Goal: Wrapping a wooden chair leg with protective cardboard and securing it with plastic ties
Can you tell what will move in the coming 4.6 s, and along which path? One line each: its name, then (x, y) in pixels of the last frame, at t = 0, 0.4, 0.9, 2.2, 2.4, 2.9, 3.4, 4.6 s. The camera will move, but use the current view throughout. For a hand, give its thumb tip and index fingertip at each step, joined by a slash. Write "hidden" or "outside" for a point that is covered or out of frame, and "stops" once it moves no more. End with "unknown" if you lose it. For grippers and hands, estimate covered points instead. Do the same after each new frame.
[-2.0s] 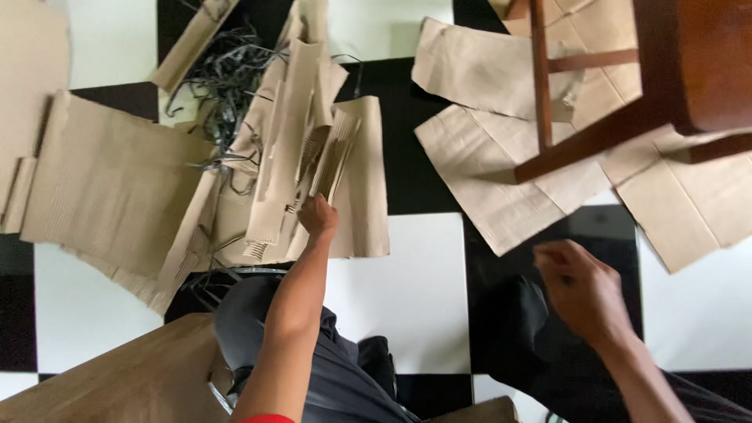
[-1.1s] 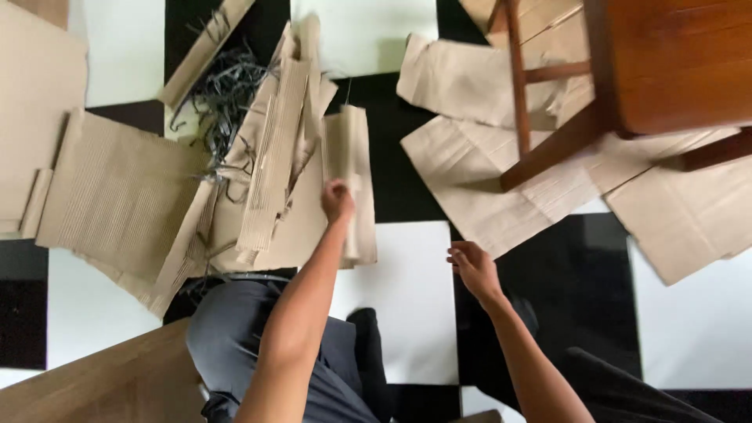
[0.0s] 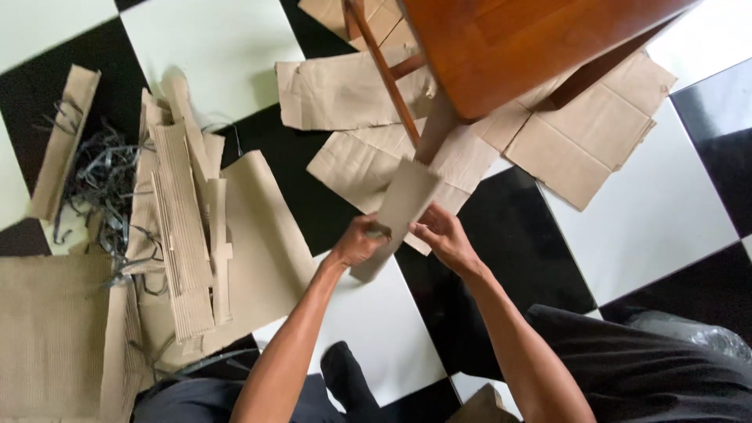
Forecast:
corrugated cardboard strip: (397, 219) (449, 161) (441, 138) (449, 138) (448, 135) (454, 128) (472, 152) (470, 150)
left hand: (392, 245)/(395, 237) (450, 170)/(429, 152) (432, 140)/(421, 127) (493, 139)/(460, 99) (480, 146)/(461, 101) (463, 144)/(454, 112) (162, 166)/(159, 146) (481, 148)/(459, 124)
right hand: (406, 233)/(408, 209) (455, 170)/(472, 168) (454, 146)/(472, 127) (445, 158)/(453, 147) (447, 158)/(452, 152) (451, 154)/(467, 138) (471, 160)/(483, 138) (465, 156)/(482, 136)

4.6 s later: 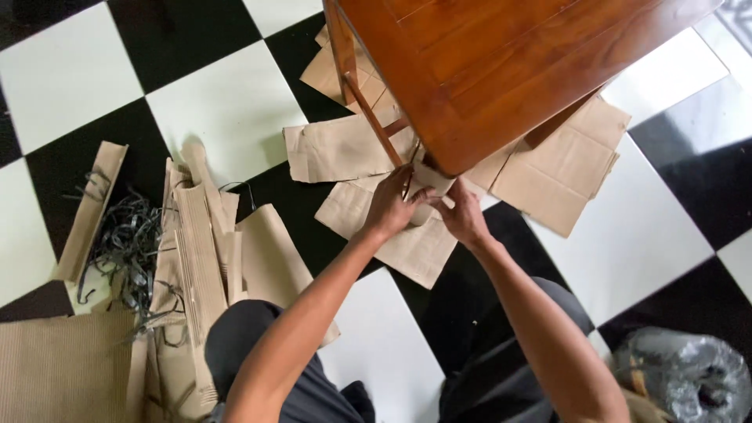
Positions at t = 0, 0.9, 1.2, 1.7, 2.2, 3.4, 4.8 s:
black plastic tie: (408, 188) (413, 176) (422, 180) (437, 185) (422, 178) (435, 176) (433, 189)
left hand: (436, 190)/(417, 168) (430, 183)/(417, 167) (425, 183)/(411, 161) (419, 180)/(393, 155) (424, 173)/(419, 175) (436, 182)/(437, 176) (440, 180)/(438, 192)
right hand: (423, 198)/(438, 179) (465, 155)/(460, 142) (464, 146)/(459, 143) (448, 189)/(446, 185) (427, 183)/(428, 184) (417, 206)/(420, 205) (442, 187)/(440, 190)

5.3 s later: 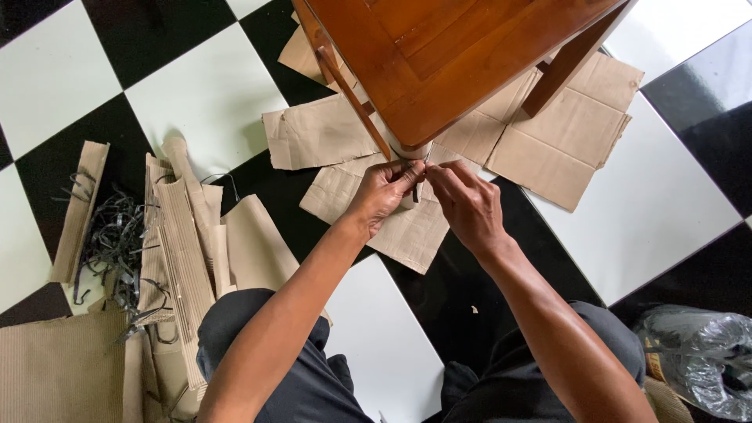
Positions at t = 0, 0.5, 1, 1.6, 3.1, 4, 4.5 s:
left hand: (428, 162)/(427, 176) (422, 165)/(414, 178) (421, 172)/(423, 164) (424, 171)/(423, 163) (414, 171)/(408, 187) (414, 175)/(408, 181) (400, 163)/(389, 175)
right hand: (431, 172)/(428, 172) (435, 176)/(430, 183) (436, 177)/(430, 183) (439, 164)/(438, 169) (416, 176)/(414, 177) (428, 171)/(428, 174) (438, 163)/(437, 167)

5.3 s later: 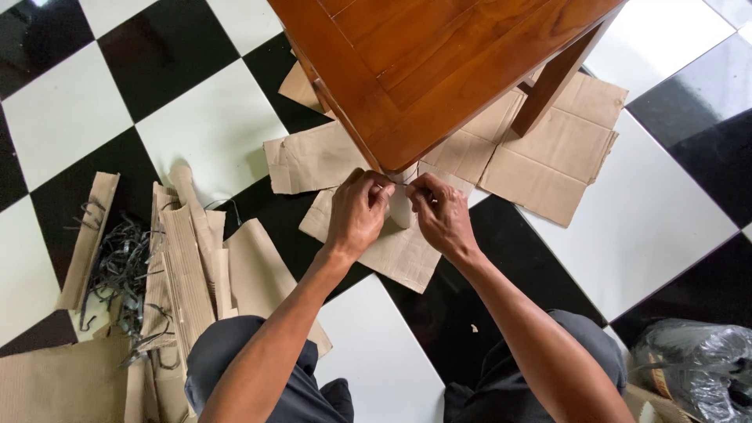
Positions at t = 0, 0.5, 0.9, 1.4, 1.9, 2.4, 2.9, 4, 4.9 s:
right hand: (411, 189)/(407, 194) (415, 183)/(408, 189) (415, 182)/(412, 190) (419, 186)/(411, 194) (400, 201)/(394, 205) (399, 195)/(396, 201) (403, 189)/(404, 195) (402, 193)/(405, 196) (390, 203)/(390, 202)

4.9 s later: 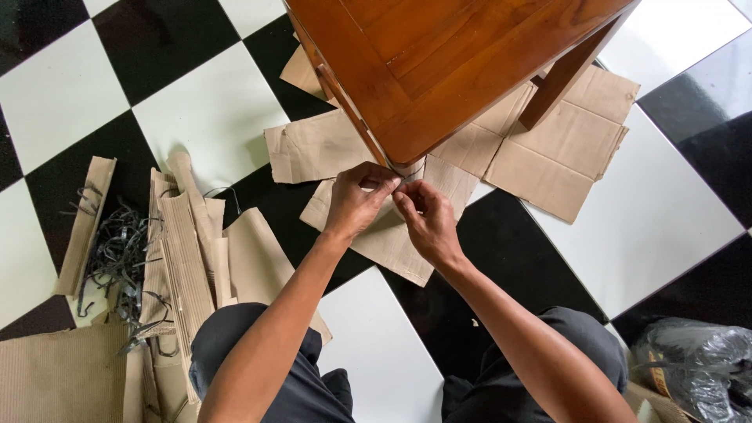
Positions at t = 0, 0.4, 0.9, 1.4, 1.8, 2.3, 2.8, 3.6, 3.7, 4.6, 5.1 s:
left hand: (399, 183)/(395, 179) (400, 182)/(395, 178) (398, 182)/(391, 178) (401, 189)/(397, 189) (404, 191)/(402, 193) (396, 183)/(393, 186) (408, 179)/(403, 185) stops
right hand: (395, 196)/(395, 194) (403, 186)/(402, 192) (404, 185)/(403, 185) (412, 185)/(409, 189) (418, 186)/(416, 190) (431, 172)/(431, 174) (423, 182)/(419, 184) (405, 190)/(406, 190) (407, 191)/(409, 189) (413, 187)/(412, 189) (407, 190)/(404, 198)

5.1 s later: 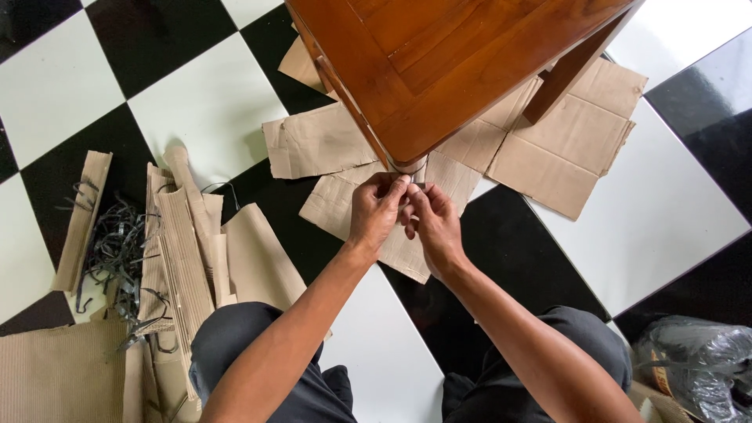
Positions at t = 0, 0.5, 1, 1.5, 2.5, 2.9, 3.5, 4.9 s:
left hand: (410, 179)/(408, 185) (404, 178)/(395, 179) (398, 169)/(390, 175) (405, 174)/(406, 181) (411, 182)/(399, 180) (414, 180)/(408, 177) (409, 175)/(400, 178) (413, 182)/(410, 186)
right hand: (411, 187)/(407, 195) (418, 191)/(412, 189) (419, 178)/(414, 176) (400, 192)/(400, 192) (420, 180)/(416, 182) (420, 176)/(416, 182) (427, 171)/(420, 179) (427, 173)/(424, 174)

